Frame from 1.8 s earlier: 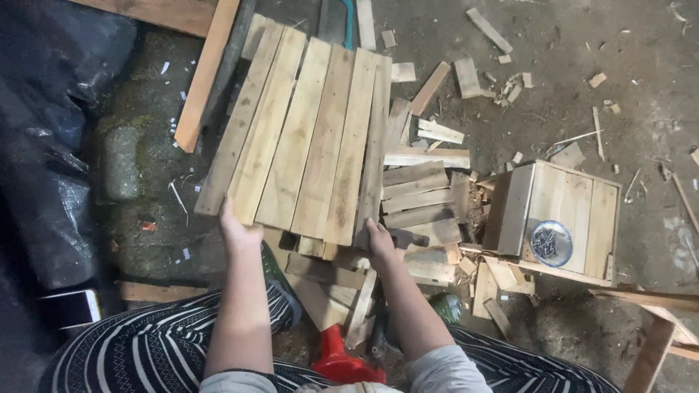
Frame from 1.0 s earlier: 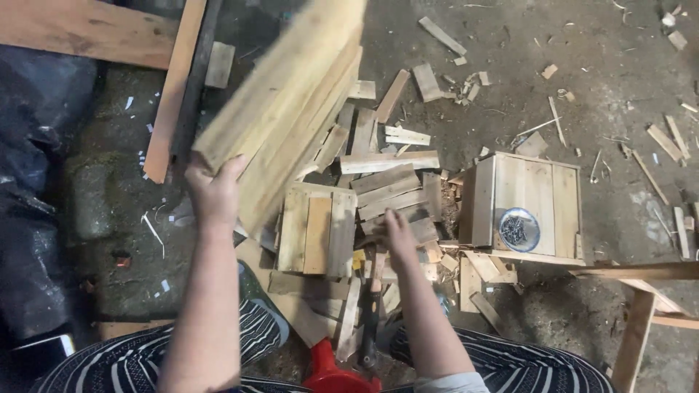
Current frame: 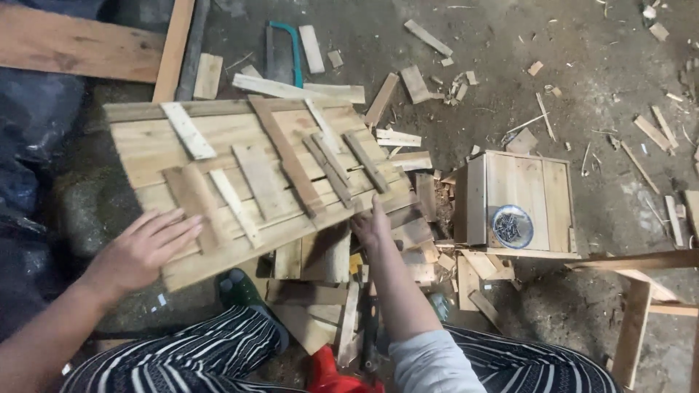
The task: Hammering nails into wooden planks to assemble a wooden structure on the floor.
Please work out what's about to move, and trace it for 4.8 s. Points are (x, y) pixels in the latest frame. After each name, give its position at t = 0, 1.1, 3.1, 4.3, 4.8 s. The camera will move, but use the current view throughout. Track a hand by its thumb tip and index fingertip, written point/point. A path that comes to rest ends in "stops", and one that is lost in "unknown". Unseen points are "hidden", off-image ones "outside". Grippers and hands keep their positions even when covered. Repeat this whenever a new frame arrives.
slatted wooden panel: (262, 180) (267, 241) (255, 230) stops
claw hammer: (369, 311) hidden (405, 284) (383, 280) (383, 280)
short wide wooden plank: (467, 285) (467, 285) (467, 285) (463, 264) (455, 275)
left hand: (170, 251)/(200, 225) (101, 311)/(92, 278) unknown
right hand: (377, 199)/(366, 207) (321, 307)/(318, 307) (393, 285)/(405, 279) (462, 273)/(465, 276) (451, 277)/(470, 281)

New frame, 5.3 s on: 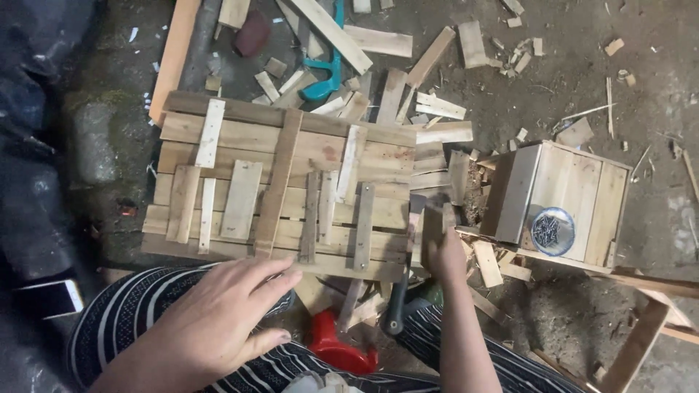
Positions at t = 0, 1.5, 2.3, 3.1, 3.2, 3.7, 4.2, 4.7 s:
short wide wooden plank: (436, 231) (435, 201) (404, 169) (387, 164) (391, 164) (390, 179) stops
left hand: (282, 337)/(297, 273) (280, 334)/(287, 274) (351, 184)/(354, 168) (369, 209)/(367, 178) (369, 213)/(365, 179) (367, 217)/(376, 191) (366, 218)/(375, 191) (352, 213)/(351, 186)
right hand: (433, 245)/(441, 232) (436, 209)/(446, 193) (411, 174)/(424, 156) (393, 174)/(399, 156) (397, 175)/(404, 154) (398, 190)/(401, 172) (420, 192)/(419, 178) (390, 203)/(402, 201)

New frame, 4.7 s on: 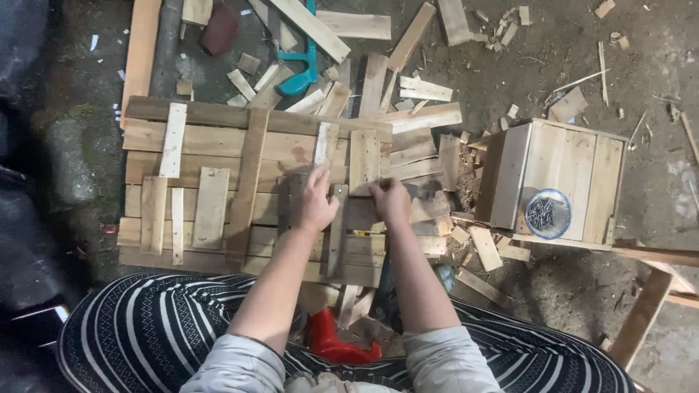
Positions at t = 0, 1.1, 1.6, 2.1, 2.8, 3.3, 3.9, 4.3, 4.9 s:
slatted wooden panel: (256, 190) (259, 192) (253, 195) (252, 193) (214, 192) (224, 198) stops
short wide wooden plank: (365, 163) (376, 161) (370, 167) (365, 164) (324, 175) (327, 182) (329, 177) (331, 172) (337, 174)
left hand: (332, 202)/(328, 175) (313, 197)/(312, 186) (363, 206)/(363, 177) (360, 198)/(359, 175) (323, 200)/(319, 182) (323, 201)/(324, 185) (317, 197)/(328, 177) (321, 195)/(327, 175) (329, 197)/(331, 173)
right hand: (371, 188)/(383, 185) (386, 186)/(391, 184) (378, 191)/(383, 174) (373, 177)/(388, 165) (330, 196)/(349, 179) (369, 215)/(378, 200) (401, 243)/(404, 230) (573, 214)/(579, 203) (552, 220)/(558, 209)

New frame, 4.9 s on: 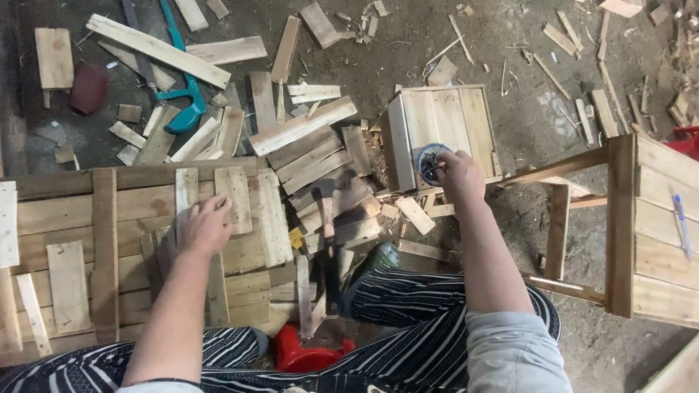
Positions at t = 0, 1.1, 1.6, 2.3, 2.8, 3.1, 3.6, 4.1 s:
claw hammer: (330, 242) (330, 242) (330, 242) (330, 242) (330, 242) (318, 251) (315, 223) (249, 212)
small metal nail: hidden (241, 188) (228, 179) (223, 181) (231, 180) hidden hidden hidden
left hand: (231, 224)/(227, 201) (231, 226)/(229, 212) (222, 224)/(228, 215) (218, 220)/(227, 215) (230, 225)/(228, 211) stops
right hand: (440, 175)/(440, 163) (245, 190)/(252, 187) (232, 179)/(234, 179) (225, 183)/(228, 189) (239, 174)/(248, 174) (311, 235)/(332, 222) (311, 224)/(317, 216) (256, 218)/(238, 188)

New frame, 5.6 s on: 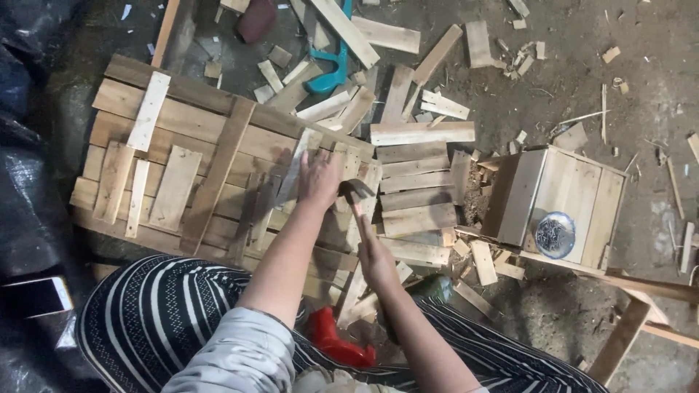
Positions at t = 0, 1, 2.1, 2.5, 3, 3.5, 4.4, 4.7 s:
claw hammer: (369, 242) (364, 239) (390, 240) (384, 214) (371, 188) (378, 194) (381, 215) (413, 259)
left hand: (335, 188)/(334, 165) (342, 153)/(337, 156) (342, 201)/(335, 173) (341, 210)/(335, 179) (331, 203)/(333, 176) (334, 204)/(337, 171) (315, 131)/(314, 136) (313, 123)/(306, 121)
right hand: (361, 245)/(365, 211) (358, 251)/(358, 219) (382, 245)/(392, 212) (378, 222)/(382, 190) (369, 193)/(366, 164) (374, 198)/(373, 166) (368, 231)/(385, 204) (402, 284)/(417, 257)

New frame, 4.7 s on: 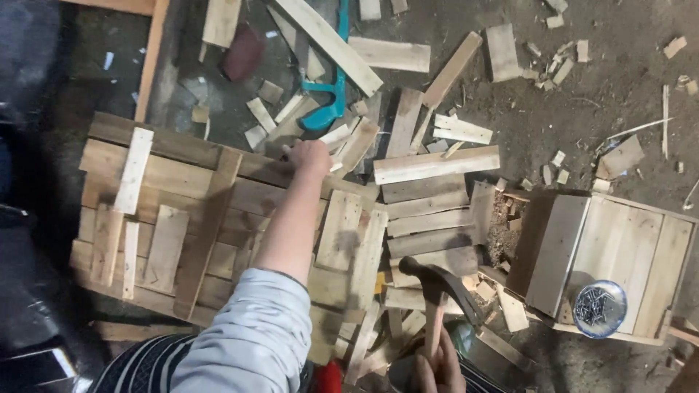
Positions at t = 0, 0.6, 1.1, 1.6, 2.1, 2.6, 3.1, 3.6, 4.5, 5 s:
claw hammer: (433, 333) (418, 328) (413, 344) (411, 349) (409, 347) (414, 346) (396, 267) (395, 239) (407, 235) (402, 231)
short wide wooden plank: (340, 230) (340, 230) (340, 230) (340, 230) (340, 230) (346, 226) (355, 226) (356, 220) stops
small metal nail: hidden (342, 135) (345, 193) (346, 198) (349, 199) (353, 202) hidden hidden hidden hidden
left hand: (324, 157)/(317, 155) (339, 146)/(336, 145) (344, 196)/(344, 192) (344, 197)/(342, 196) (345, 200)/(344, 195) (356, 240)/(351, 219) (364, 250)/(356, 219) stops
right hand: (420, 360)/(438, 326) (404, 346)/(420, 311) (401, 362)/(421, 325) (400, 366)/(421, 327) (399, 364)/(417, 327) (402, 363)/(423, 324) (390, 276)/(385, 237) (385, 248)/(382, 213) (400, 235)/(408, 201) (396, 234)/(404, 202)

